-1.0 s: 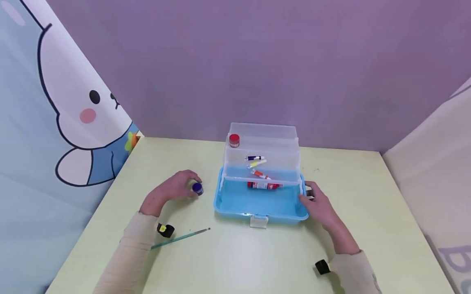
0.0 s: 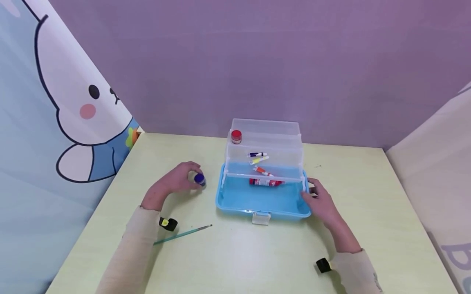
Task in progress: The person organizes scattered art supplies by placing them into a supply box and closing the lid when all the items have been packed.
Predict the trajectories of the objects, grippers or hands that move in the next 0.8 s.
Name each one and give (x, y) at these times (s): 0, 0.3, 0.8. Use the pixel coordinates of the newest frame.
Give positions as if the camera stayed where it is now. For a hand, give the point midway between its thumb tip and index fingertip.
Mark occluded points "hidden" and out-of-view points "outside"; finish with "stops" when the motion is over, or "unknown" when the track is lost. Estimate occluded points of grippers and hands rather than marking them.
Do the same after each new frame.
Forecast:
small blue paint jar: (200, 180) (206, 171) (214, 161)
left hand: (200, 181) (205, 174) (214, 163)

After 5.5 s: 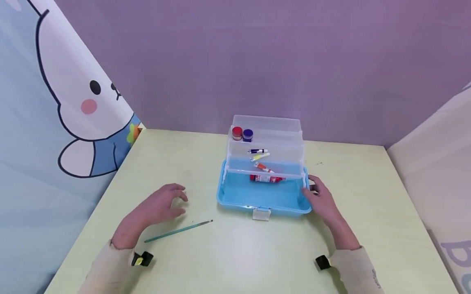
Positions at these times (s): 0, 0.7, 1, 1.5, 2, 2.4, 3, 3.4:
teal paintbrush: (179, 230) (185, 226) (187, 224) (187, 223) (186, 197) (196, 175) (226, 138) (244, 118)
left hand: (184, 207) (177, 230) (178, 229) (177, 225) (177, 200) (189, 179) (217, 140) (234, 120)

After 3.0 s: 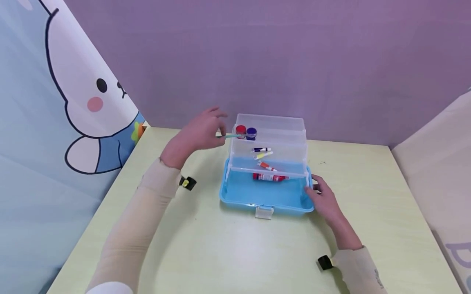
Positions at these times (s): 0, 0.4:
teal paintbrush: (230, 136) (248, 116)
left hand: (221, 138) (237, 118)

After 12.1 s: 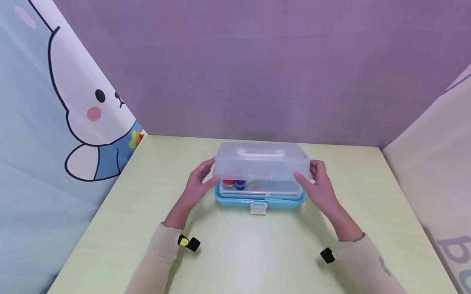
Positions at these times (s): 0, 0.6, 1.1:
left hand: (216, 167) (220, 169) (223, 175)
right hand: (300, 168) (298, 172) (295, 178)

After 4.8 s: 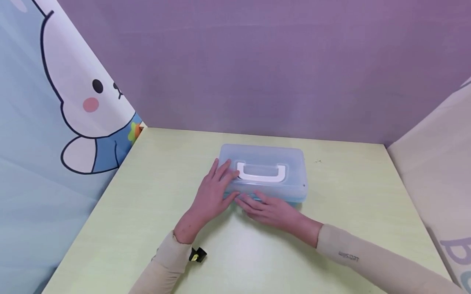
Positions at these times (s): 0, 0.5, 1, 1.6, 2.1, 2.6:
right hand: (250, 209) (252, 211) (259, 203) (258, 205) (259, 199) (259, 199)

